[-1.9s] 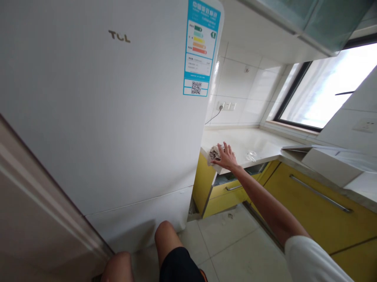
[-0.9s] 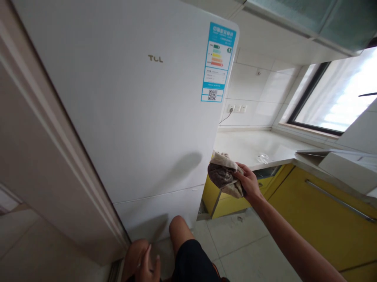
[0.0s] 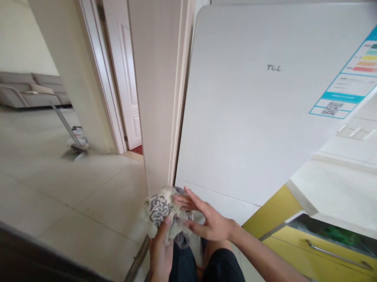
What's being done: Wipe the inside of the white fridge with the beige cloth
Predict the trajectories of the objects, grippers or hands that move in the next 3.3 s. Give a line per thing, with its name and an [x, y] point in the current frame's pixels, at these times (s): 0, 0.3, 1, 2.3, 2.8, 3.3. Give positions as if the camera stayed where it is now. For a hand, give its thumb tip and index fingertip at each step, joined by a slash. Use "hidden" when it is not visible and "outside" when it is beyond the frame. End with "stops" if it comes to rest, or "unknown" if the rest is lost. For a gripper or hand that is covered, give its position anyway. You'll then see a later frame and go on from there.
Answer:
beige patterned cloth: [167, 214] [149, 226] [143, 228] [176, 233] [217, 218] [243, 199]
white upper fridge door: [256, 106] [256, 106] [252, 102] hidden hidden outside
left hand: [169, 216]/[165, 209] [147, 229]/[148, 227] [139, 232]/[138, 230] [179, 239]/[168, 222] [221, 220]/[209, 206] [249, 205]/[236, 193]
right hand: [188, 223]/[184, 189] [182, 168]/[176, 165] [175, 162]/[172, 161] unknown

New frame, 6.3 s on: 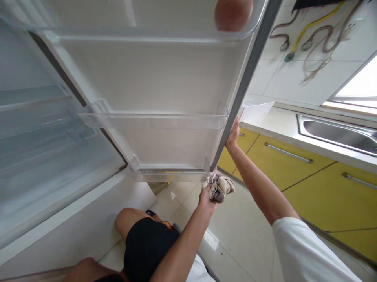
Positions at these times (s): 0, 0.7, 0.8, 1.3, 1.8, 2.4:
beige patterned cloth: [199, 178] [136, 187] [130, 184] [196, 181] [166, 145] [202, 155]
white upper fridge door: [162, 90] [178, 94] [178, 94] [179, 93] [176, 94] [176, 90]

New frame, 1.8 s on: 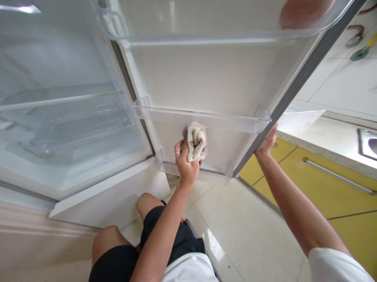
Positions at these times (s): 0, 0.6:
beige patterned cloth: [195, 141] [228, 157]
left hand: [195, 151]/[195, 140] [225, 168]/[237, 159]

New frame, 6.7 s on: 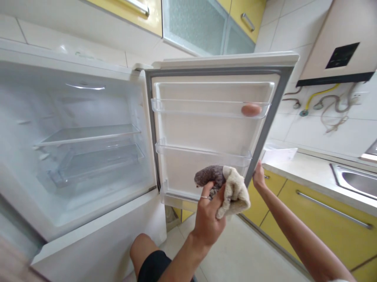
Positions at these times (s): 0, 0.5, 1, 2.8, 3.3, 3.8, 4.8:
beige patterned cloth: [224, 188] [187, 190] [196, 185] hidden [157, 127] [171, 139] [237, 148]
white upper fridge door: [209, 137] [209, 138] [209, 138] hidden [220, 138] [216, 144] [212, 142]
left hand: [221, 203]/[227, 185] [187, 194]/[178, 184] [203, 208]/[195, 186] unknown
right hand: [260, 159]/[251, 163] [254, 193]/[233, 192] [201, 211]/[200, 180] unknown

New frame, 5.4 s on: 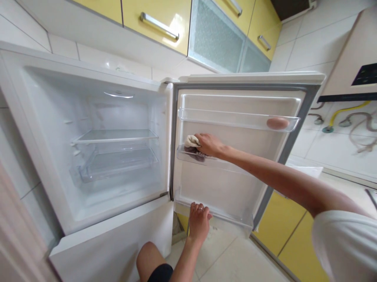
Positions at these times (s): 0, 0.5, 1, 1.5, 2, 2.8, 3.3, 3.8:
beige patterned cloth: [195, 147] [194, 140] [237, 142] [244, 150] [202, 140] [217, 142] [309, 167] [295, 199]
white upper fridge door: [233, 153] [231, 152] [227, 153] [228, 153] [229, 154] [229, 157] [228, 156] [241, 156]
left hand: [208, 214]/[209, 215] [205, 214]/[209, 215] [205, 214]/[209, 214] [206, 213]/[209, 213] [205, 216]/[208, 214] [203, 216]/[207, 216] [203, 215]/[207, 216] [227, 223]/[214, 195]
right hand: [196, 146]/[195, 143] [195, 142]/[188, 141] [248, 144]/[235, 142] [253, 154]/[243, 144] [208, 140]/[200, 135] [224, 145]/[213, 145] [313, 173]/[316, 159] [294, 204]/[309, 184]

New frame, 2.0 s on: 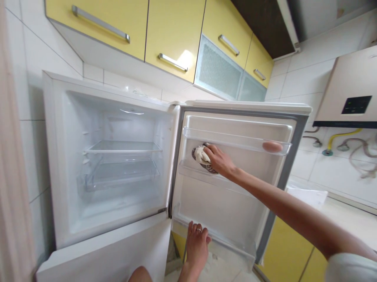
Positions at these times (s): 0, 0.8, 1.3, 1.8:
beige patterned cloth: [204, 157] [218, 160] [302, 190] [289, 220]
white upper fridge door: [230, 172] [230, 175] [229, 174] [239, 175]
left hand: [204, 238]/[208, 236] [203, 238]/[207, 238] [202, 237]/[207, 239] [227, 245]/[214, 214]
right hand: [209, 158]/[203, 153] [224, 164]/[214, 162] [307, 196]/[306, 183] [290, 226]/[299, 206]

